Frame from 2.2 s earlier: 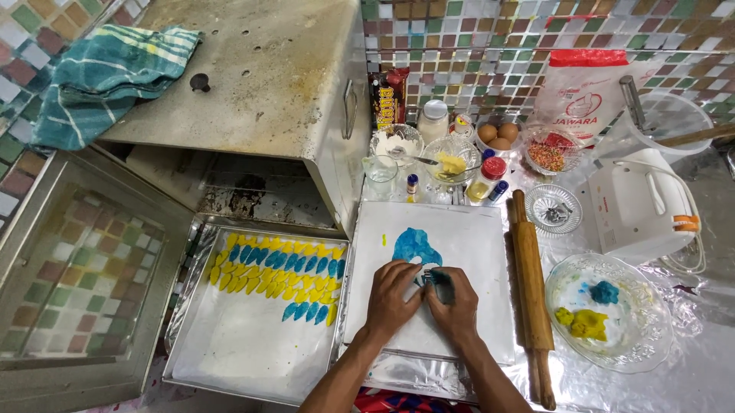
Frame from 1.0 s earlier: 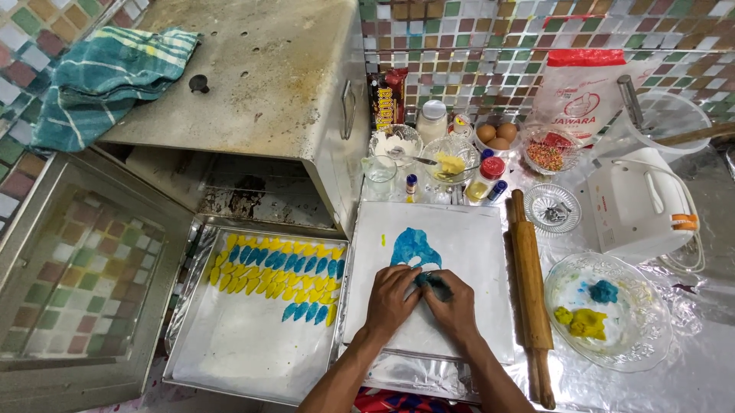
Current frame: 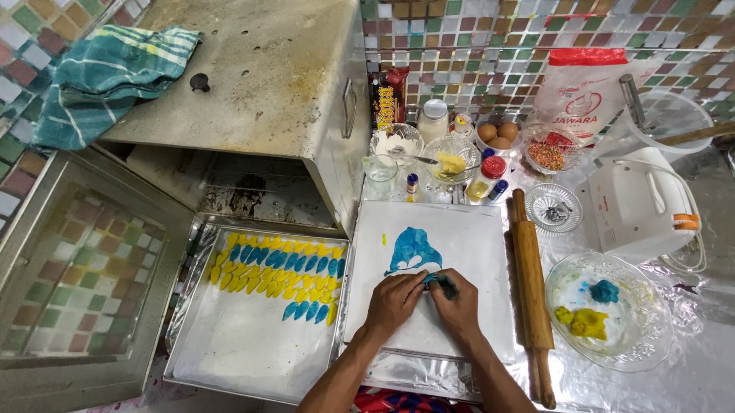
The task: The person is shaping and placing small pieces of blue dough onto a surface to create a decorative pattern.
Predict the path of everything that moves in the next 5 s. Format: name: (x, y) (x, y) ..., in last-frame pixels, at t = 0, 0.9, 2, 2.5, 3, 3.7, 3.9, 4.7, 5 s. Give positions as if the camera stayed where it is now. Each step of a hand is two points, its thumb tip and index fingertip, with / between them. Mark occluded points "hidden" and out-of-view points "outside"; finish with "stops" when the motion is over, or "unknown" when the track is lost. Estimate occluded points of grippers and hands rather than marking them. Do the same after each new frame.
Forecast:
leaf-shaped blue dough piece: (427, 280) (405, 272) (293, 284) (283, 301) (280, 308) stops
left hand: (422, 285)/(430, 269) (409, 276)/(406, 272) (292, 290)/(293, 284) (277, 302)/(280, 297) (275, 309)/(279, 302) (274, 302)/(280, 297) (272, 299)/(279, 295) (283, 299)/(280, 300) (275, 298)/(274, 303)

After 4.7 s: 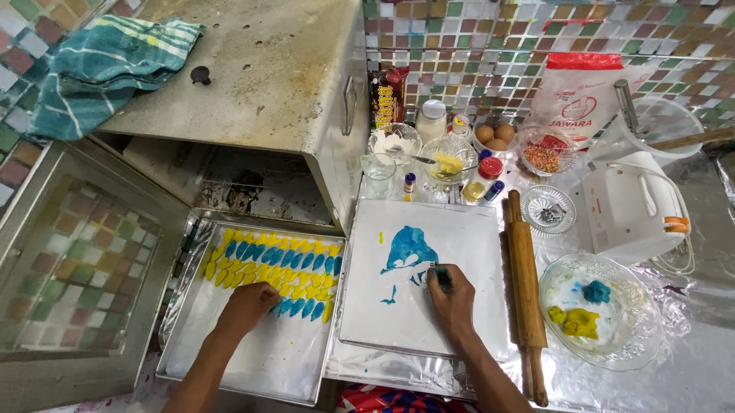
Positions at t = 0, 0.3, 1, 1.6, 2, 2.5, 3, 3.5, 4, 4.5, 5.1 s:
leaf-shaped metal cookie cutter: (433, 271) (433, 270) (442, 261) (435, 260) (426, 253) stops
small lump of dark blue dough scraps: (443, 279) (444, 278) (454, 272) (447, 275) (438, 260) (439, 261) (451, 263) (442, 263) (441, 263) (449, 253) (448, 249)
left hand: (279, 296)/(276, 298) (271, 296)/(269, 300) (394, 267)/(397, 260) (404, 255)/(406, 245) (403, 259)/(415, 244) (407, 258)/(418, 244) (406, 260)/(417, 244) (405, 259)/(418, 245) (405, 261)/(418, 245) (407, 260)/(419, 245) (411, 261)/(419, 243)
right hand: (432, 272)/(433, 276) (433, 272)/(432, 275) (438, 270)/(452, 257) (438, 275)/(444, 256) (431, 260)/(435, 245) (430, 262)/(431, 249) (451, 265)/(443, 247) (436, 263)/(434, 251) (433, 264)/(434, 254) stops

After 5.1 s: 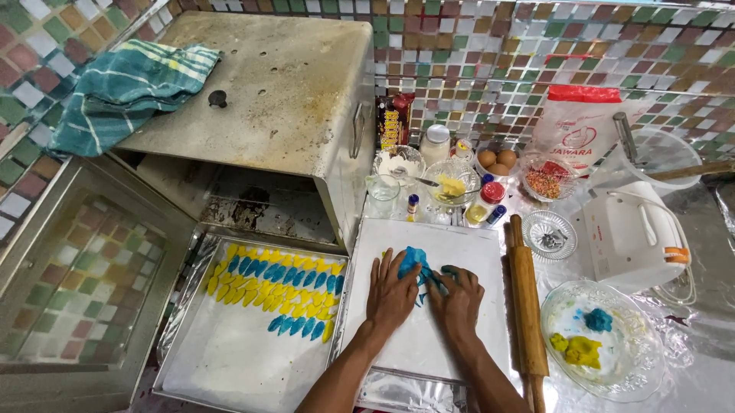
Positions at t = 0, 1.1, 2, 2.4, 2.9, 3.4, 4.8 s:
leaf-shaped metal cookie cutter: (428, 275) (430, 275) (430, 275) (430, 277) (430, 276) (429, 276) (451, 268)
small lump of dark blue dough scraps: (449, 272) (446, 269) (449, 270) (449, 270) (449, 270) (449, 270) (465, 282)
right hand: (430, 284)/(434, 273) (430, 283)/(433, 276) (430, 283)/(434, 276) (430, 284)/(434, 276) (431, 284)/(435, 276) (430, 285)/(434, 275) (454, 277)/(462, 269)

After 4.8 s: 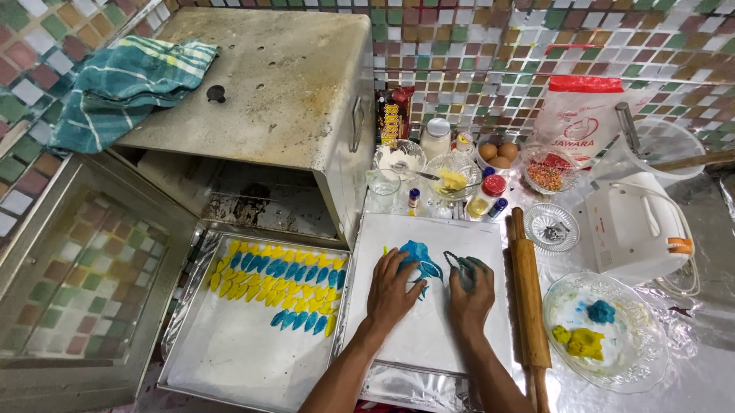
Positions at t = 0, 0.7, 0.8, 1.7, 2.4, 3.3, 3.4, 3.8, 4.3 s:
leaf-shaped metal cookie cutter: (452, 260) (444, 266) (443, 266) (432, 272) (439, 266) (444, 265) stops
leaf-shaped blue dough piece: hidden hidden hidden (428, 270) hidden (417, 272) (416, 271) (387, 264) (298, 294)
small lump of dark blue dough scraps: (466, 274) (463, 263) (463, 264) (448, 260) (452, 251) (450, 285) (448, 288) (446, 291) (443, 291)
left hand: (423, 280)/(417, 264) (412, 276)/(418, 272) (419, 277)/(419, 271) (413, 268)/(411, 268) (413, 268)/(411, 266) (415, 274)/(416, 265) (415, 273)/(415, 265) (386, 271)/(382, 258) (297, 298)/(298, 291)
right hand: (455, 269)/(463, 262) (447, 274)/(451, 261) (446, 275)/(450, 261) (431, 275)/(433, 267) (439, 265)/(439, 263) (439, 278)/(430, 275) (439, 281)/(431, 276) (435, 284)/(431, 279) (433, 285)/(428, 280)

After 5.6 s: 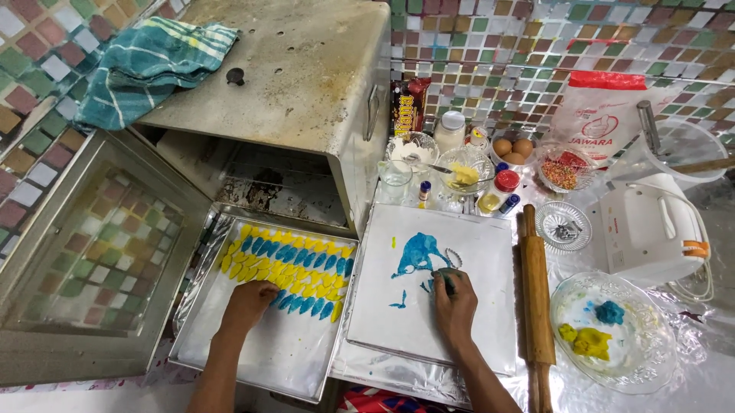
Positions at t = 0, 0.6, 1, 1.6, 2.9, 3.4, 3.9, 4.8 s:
leaf-shaped metal cookie cutter: (452, 258) (452, 259) (453, 258) (450, 257) (437, 246) hidden hidden hidden
small lump of dark blue dough scraps: (449, 283) (471, 257) (472, 261) (467, 262) (447, 240) (473, 251) (469, 251) (458, 253)
left hand: (274, 292)/(279, 293) (350, 277)/(353, 268) (423, 275)/(420, 259) (401, 264)/(407, 252) (392, 266)/(399, 246) (395, 263)/(399, 248) (394, 263)/(400, 250) (396, 263)/(404, 255)
right hand: (439, 278)/(435, 273) (451, 269)/(456, 256) (456, 270)/(457, 265) (456, 269)/(454, 265) (440, 253)/(432, 244) (472, 252)/(465, 242) (467, 252)/(461, 244) (456, 249)/(449, 242)

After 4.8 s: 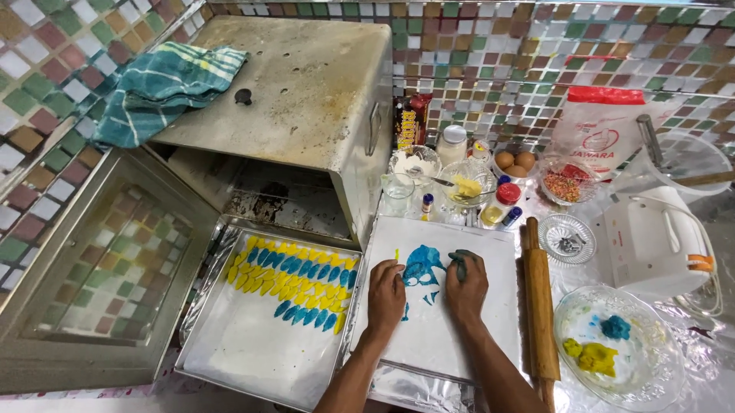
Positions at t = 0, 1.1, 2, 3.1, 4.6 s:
left hand: (398, 275)/(406, 268) (406, 274)/(407, 272) (402, 274)/(387, 270) (409, 274)/(393, 278) (406, 269)/(392, 276)
right hand: (457, 261)/(450, 255) (426, 273)/(421, 265) (416, 268)/(435, 238) (416, 268)/(448, 226) (420, 274)/(448, 225)

